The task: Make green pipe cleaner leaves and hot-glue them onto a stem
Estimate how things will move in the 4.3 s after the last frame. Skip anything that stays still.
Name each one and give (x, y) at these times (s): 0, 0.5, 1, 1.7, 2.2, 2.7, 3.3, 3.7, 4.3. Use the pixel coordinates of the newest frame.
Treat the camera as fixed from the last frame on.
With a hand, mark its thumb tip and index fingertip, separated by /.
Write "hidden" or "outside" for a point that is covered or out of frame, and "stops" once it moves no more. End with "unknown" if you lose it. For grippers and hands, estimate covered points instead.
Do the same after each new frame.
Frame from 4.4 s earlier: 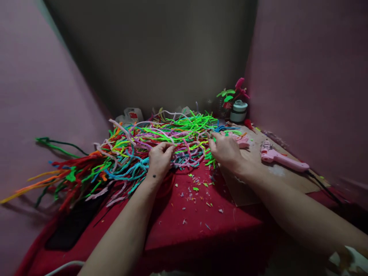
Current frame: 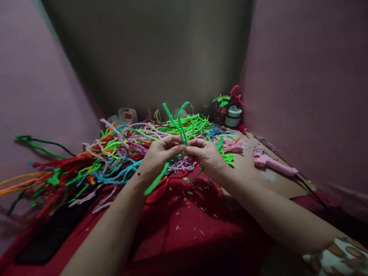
left hand: (188, 147)/(185, 145) (189, 148)/(182, 151) (184, 144)/(177, 148) (185, 150)/(185, 149) (187, 153)/(186, 143) (183, 151)/(180, 145) (186, 153)/(185, 143) (185, 149)/(180, 153) (184, 149)/(180, 143)
right hand: (186, 148)/(188, 148) (184, 148)/(188, 149) (184, 150)/(185, 151) (186, 150)/(184, 150) (186, 147)/(191, 147) (186, 148)/(187, 154) (187, 150)/(188, 150) (185, 149)/(185, 150) (186, 154)/(182, 141)

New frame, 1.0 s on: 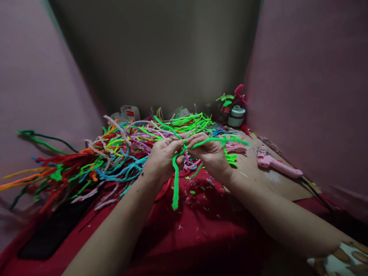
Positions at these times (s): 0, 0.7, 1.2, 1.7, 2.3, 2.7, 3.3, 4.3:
bunch of long green pipe cleaners: (185, 147) (188, 147) (190, 148) (188, 147) (188, 148) (188, 147) (185, 144) (193, 145)
left hand: (189, 142)/(182, 146) (189, 149)/(189, 148) (192, 151)/(190, 142) (188, 149)/(185, 144) (190, 152)/(190, 142) (189, 148)/(185, 152) (189, 148)/(185, 141) (189, 149)/(192, 151)
right hand: (189, 149)/(190, 150) (191, 149)/(189, 148) (191, 146)/(195, 146) (190, 147)/(192, 153) (192, 149)/(192, 149) (189, 147)/(189, 149) (191, 153)/(187, 139) (192, 141)/(193, 146)

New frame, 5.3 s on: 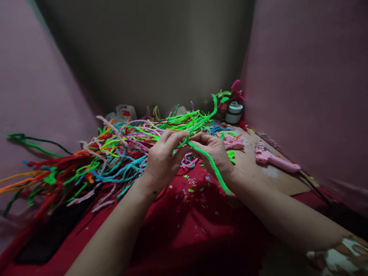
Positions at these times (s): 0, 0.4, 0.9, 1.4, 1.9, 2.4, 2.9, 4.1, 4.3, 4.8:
bunch of long green pipe cleaners: (188, 141) (183, 141) (182, 140) (185, 141) (188, 141) (184, 141) (185, 139) (178, 153) (180, 151) (181, 152)
left hand: (188, 147)/(190, 137) (182, 141)/(183, 143) (185, 144)/(184, 143) (184, 141)/(182, 140) (184, 147)/(190, 146) (184, 145)/(190, 142) (186, 144)/(185, 141) (182, 155)/(183, 154) (180, 156)/(182, 154) (179, 150)/(182, 152)
right hand: (190, 141)/(190, 143) (188, 142)/(188, 144) (188, 142)/(189, 144) (185, 147)/(189, 148) (189, 144)/(191, 143) (186, 146)/(189, 147) (187, 143)/(189, 145) (182, 153)/(184, 158) (183, 150)/(189, 158) (183, 154)/(191, 154)

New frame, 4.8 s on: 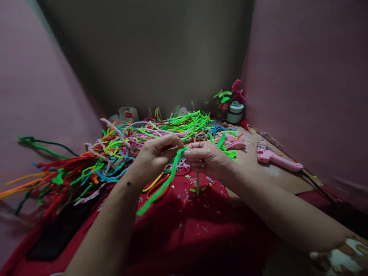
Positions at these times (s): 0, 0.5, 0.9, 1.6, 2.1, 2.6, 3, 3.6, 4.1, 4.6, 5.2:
bunch of long green pipe cleaners: (182, 152) (185, 150) (183, 150) (178, 149) (179, 147) (182, 144) (182, 144) (187, 142) (189, 141) (189, 143) (191, 144)
left hand: (180, 150)/(183, 152) (184, 153)/(186, 154) (180, 152)/(180, 151) (163, 143)/(165, 146) (180, 148)/(179, 154) (182, 144)/(177, 145) (183, 145)/(177, 147) (185, 146)/(182, 146) (184, 152)/(183, 156) (192, 159)/(190, 161) (189, 158)/(189, 161)
right hand: (185, 154)/(192, 154) (187, 153)/(192, 154) (186, 158)/(186, 152) (181, 149)/(183, 151) (181, 152)/(184, 158) (185, 151)/(192, 153) (184, 151)/(190, 155) (187, 144)/(190, 144) (187, 141)/(192, 145) (187, 144)/(192, 145) (191, 144)/(196, 145)

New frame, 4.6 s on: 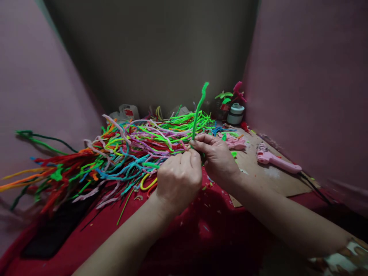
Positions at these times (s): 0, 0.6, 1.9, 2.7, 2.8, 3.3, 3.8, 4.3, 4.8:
bunch of long green pipe cleaners: (193, 142) (195, 143) (192, 156) (191, 154) (192, 152) (192, 155) (184, 164) (184, 166) (182, 152)
left hand: (195, 158)/(193, 159) (193, 156)/(192, 159) (181, 152)/(183, 154) (158, 133)/(158, 129) (169, 143)/(170, 133) (173, 133)/(178, 136) (172, 134)/(168, 142) (171, 131)/(173, 138) (186, 141)/(181, 150)
right hand: (191, 142)/(196, 144) (195, 142)/(200, 144) (188, 160)/(199, 166) (191, 157)/(203, 159) (191, 154)/(203, 158) (190, 158)/(204, 159) (184, 170)/(194, 172) (184, 170)/(193, 172) (185, 163)/(187, 166)

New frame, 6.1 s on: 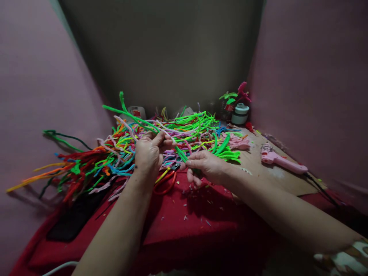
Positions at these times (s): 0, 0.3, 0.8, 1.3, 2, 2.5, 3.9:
bunch of long green pipe cleaners: (176, 149) (176, 148) (177, 147) (176, 149) (183, 151) (179, 151) (186, 151)
left hand: (167, 130)/(164, 136) (168, 131)/(163, 136) (177, 137)/(173, 140) (179, 137)/(175, 142) (188, 147)/(177, 149) (182, 142)/(169, 146) (187, 143)/(184, 145)
right hand: (184, 163)/(183, 169) (185, 167)/(180, 171) (184, 161)/(182, 161) (186, 174)/(179, 178) (183, 159)/(180, 160) (188, 176)/(183, 181) (186, 153)/(183, 155)

